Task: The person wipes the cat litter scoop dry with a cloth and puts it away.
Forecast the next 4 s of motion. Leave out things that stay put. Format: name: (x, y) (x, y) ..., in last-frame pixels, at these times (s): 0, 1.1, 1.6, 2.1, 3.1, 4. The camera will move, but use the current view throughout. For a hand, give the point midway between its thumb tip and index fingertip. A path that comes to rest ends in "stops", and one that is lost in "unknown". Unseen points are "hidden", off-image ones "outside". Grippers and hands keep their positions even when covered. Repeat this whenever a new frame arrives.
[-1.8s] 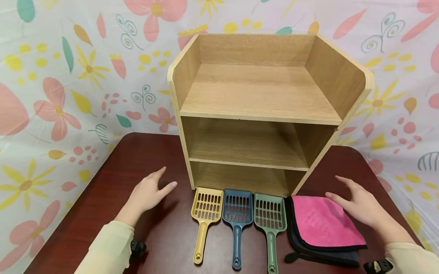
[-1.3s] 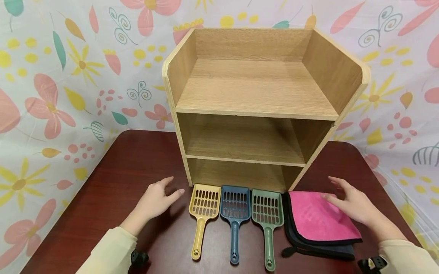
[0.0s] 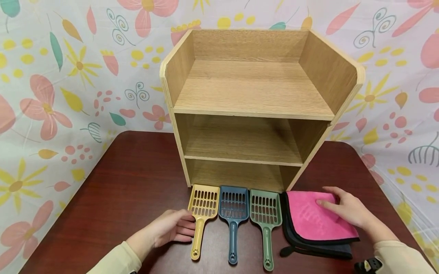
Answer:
yellow litter scoop: (203, 210) (196, 209) (195, 202) (210, 195) (242, 201) (249, 199)
pink cloth with black backing: (318, 219) (329, 219) (333, 217) (318, 214) (287, 208) (279, 207)
left hand: (200, 217) (200, 216) (196, 215) (206, 211) (234, 212) (243, 206)
right hand: (328, 195) (349, 197) (351, 194) unknown

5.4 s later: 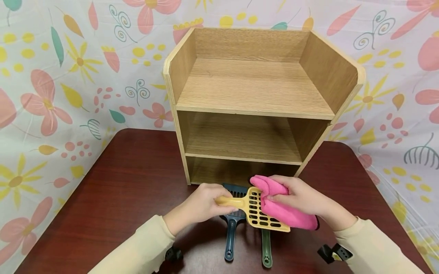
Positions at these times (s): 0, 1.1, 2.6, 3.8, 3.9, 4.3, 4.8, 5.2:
yellow litter scoop: (253, 205) (253, 205) (252, 200) (251, 192) (251, 192) (252, 188) (258, 187) (257, 191)
pink cloth with black backing: (282, 205) (282, 204) (282, 200) (284, 199) (284, 200) (277, 200) (269, 206) (277, 201)
left hand: (241, 207) (237, 204) (237, 199) (241, 201) (241, 201) (245, 200) (250, 205) (249, 206)
right hand: (274, 194) (277, 193) (281, 186) (302, 187) (303, 187) (293, 187) (279, 191) (288, 190)

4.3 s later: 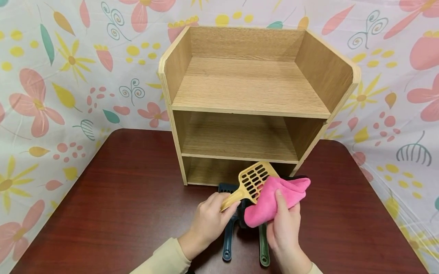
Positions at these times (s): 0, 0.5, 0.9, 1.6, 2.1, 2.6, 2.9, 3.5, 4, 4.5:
pink cloth with black backing: (274, 199) (266, 204) (274, 200) (264, 205) (267, 205) (273, 201) (264, 204) (270, 204) (271, 199) (263, 204)
right hand: (290, 186) (276, 189) (285, 189) (271, 189) (277, 191) (280, 188) (271, 189) (278, 190) (278, 186) (269, 189)

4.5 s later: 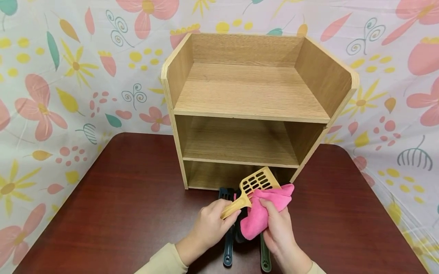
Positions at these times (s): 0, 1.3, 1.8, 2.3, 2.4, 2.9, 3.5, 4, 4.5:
yellow litter scoop: (252, 188) (250, 209) (251, 210) (251, 211) (251, 211) (251, 210) (250, 208) stops
pink cloth with black backing: (263, 208) hidden hidden (280, 212) (281, 212) (284, 208) (275, 208) (282, 207) (271, 209)
left hand: (243, 208) (233, 213) stops

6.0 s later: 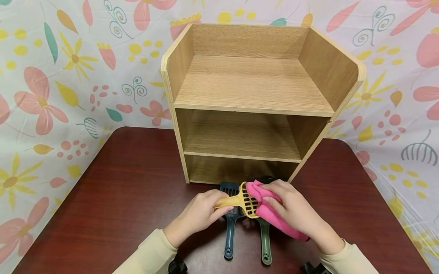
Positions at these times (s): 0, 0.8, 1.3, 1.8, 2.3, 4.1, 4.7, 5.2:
yellow litter scoop: (246, 200) (246, 197) (246, 195) (245, 196) (245, 196) (255, 199) stops
pink cloth with black backing: (270, 207) (264, 202) (268, 200) (265, 205) (262, 202) (287, 205) stops
right hand: (268, 194) (265, 193) (274, 188) (268, 192) (264, 193) (289, 182) (288, 181) (283, 189)

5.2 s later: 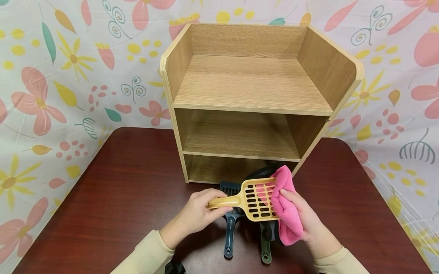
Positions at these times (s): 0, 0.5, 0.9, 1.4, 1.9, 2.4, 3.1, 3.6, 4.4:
yellow litter scoop: (252, 200) (252, 199) (254, 197) (250, 189) (244, 180) (235, 163) (220, 120) (210, 100) (198, 86)
pink cloth with black backing: (286, 205) (282, 203) (284, 199) (299, 198) (310, 204) (316, 208) (321, 210) stops
left hand: (236, 205) (234, 202) (231, 201) (222, 195) (213, 187) (198, 174) (181, 144) (178, 126) (197, 113)
right hand: (282, 188) (283, 185) (287, 182) (302, 183) (315, 190) (320, 193) (326, 195) stops

